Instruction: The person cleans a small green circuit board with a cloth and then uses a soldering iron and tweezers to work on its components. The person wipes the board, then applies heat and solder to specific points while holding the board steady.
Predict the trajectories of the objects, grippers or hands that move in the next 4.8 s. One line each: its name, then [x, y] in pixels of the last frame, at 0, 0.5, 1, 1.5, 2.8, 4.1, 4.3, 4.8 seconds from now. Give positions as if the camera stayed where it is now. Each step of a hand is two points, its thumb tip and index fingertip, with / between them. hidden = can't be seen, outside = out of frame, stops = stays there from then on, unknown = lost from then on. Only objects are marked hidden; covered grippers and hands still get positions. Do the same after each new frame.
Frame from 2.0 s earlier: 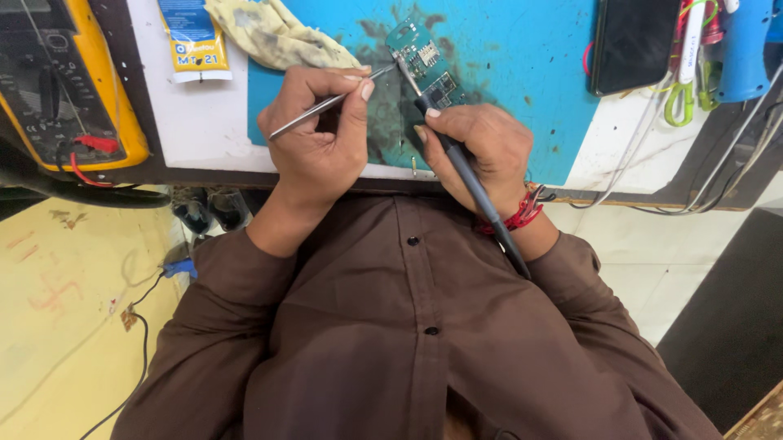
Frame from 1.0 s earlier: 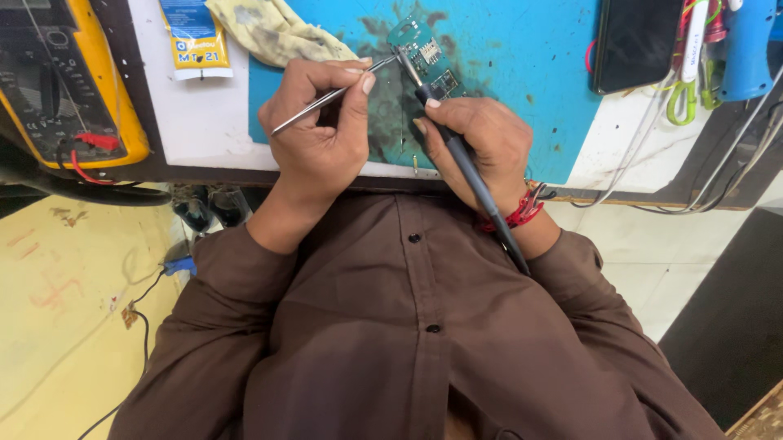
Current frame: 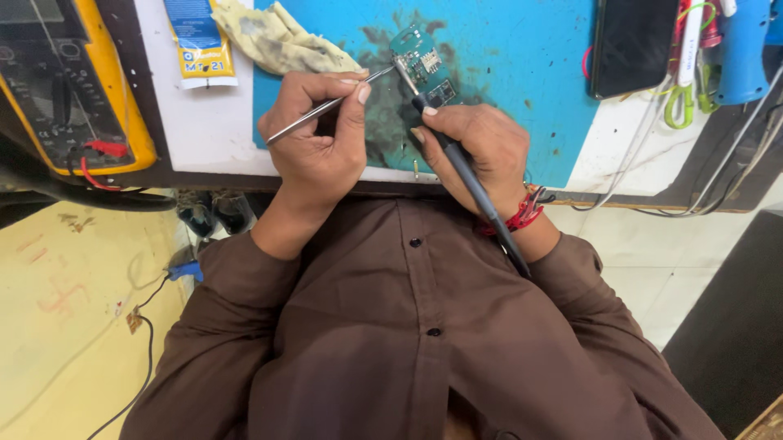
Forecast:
right hand: [417, 133]/[427, 116] [422, 132]/[434, 121] [421, 133]/[430, 120] [424, 136]/[433, 126] [428, 137]/[435, 129] [421, 135]/[428, 122] stops

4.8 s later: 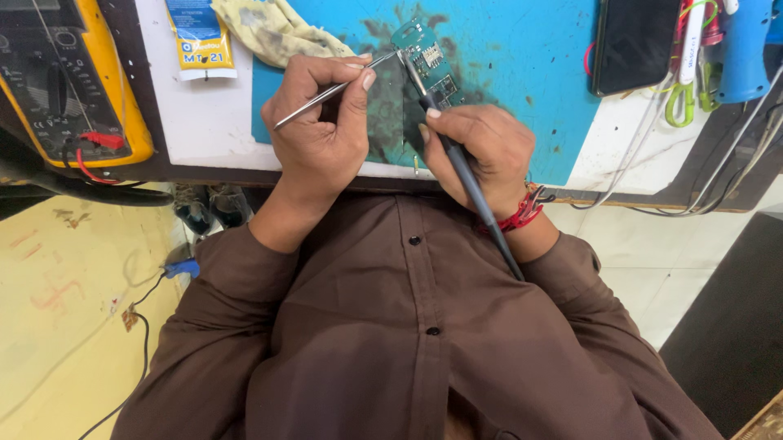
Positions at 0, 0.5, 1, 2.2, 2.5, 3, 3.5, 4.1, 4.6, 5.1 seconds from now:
soldering iron with dark handle: [460, 164] [457, 160] [465, 167] [470, 177] [469, 178] [472, 179] [473, 182] [479, 179] [486, 181] [479, 183]
right hand: [428, 130]/[435, 119] [426, 129]/[431, 114] [432, 133]/[438, 121] [440, 142]/[447, 132] [440, 145]/[442, 135] [441, 141]/[448, 134] [443, 144]/[450, 137] [452, 141]/[461, 133] [460, 141]/[468, 136] [454, 151]/[458, 141]

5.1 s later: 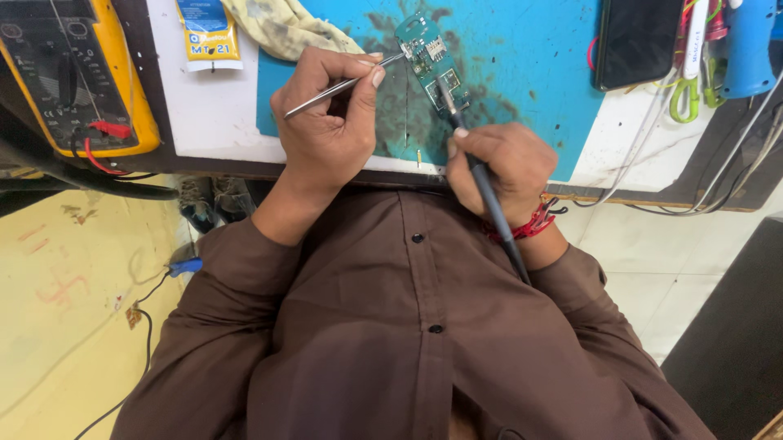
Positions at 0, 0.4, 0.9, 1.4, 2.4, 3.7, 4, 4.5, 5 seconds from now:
soldering iron with dark handle: [482, 178] [493, 178] [495, 184] [496, 186] [485, 189] [481, 193] [480, 193] [479, 190] [482, 187]
right hand: [457, 146]/[461, 136] [467, 138]/[476, 132] [467, 143]/[474, 137] [472, 154]/[478, 148] [462, 160]/[466, 155] [463, 165]/[464, 159] [463, 165]/[460, 161] [461, 163]/[463, 157] [462, 160]/[466, 155]

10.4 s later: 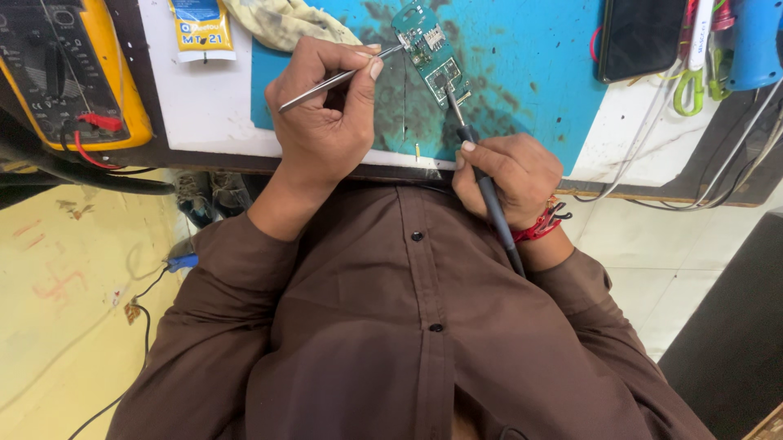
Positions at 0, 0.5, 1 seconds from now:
metal tweezers: [339, 79] [339, 78] [315, 42]
left hand: [373, 60]/[356, 65] [373, 59]/[356, 64] [388, 43]/[368, 59]

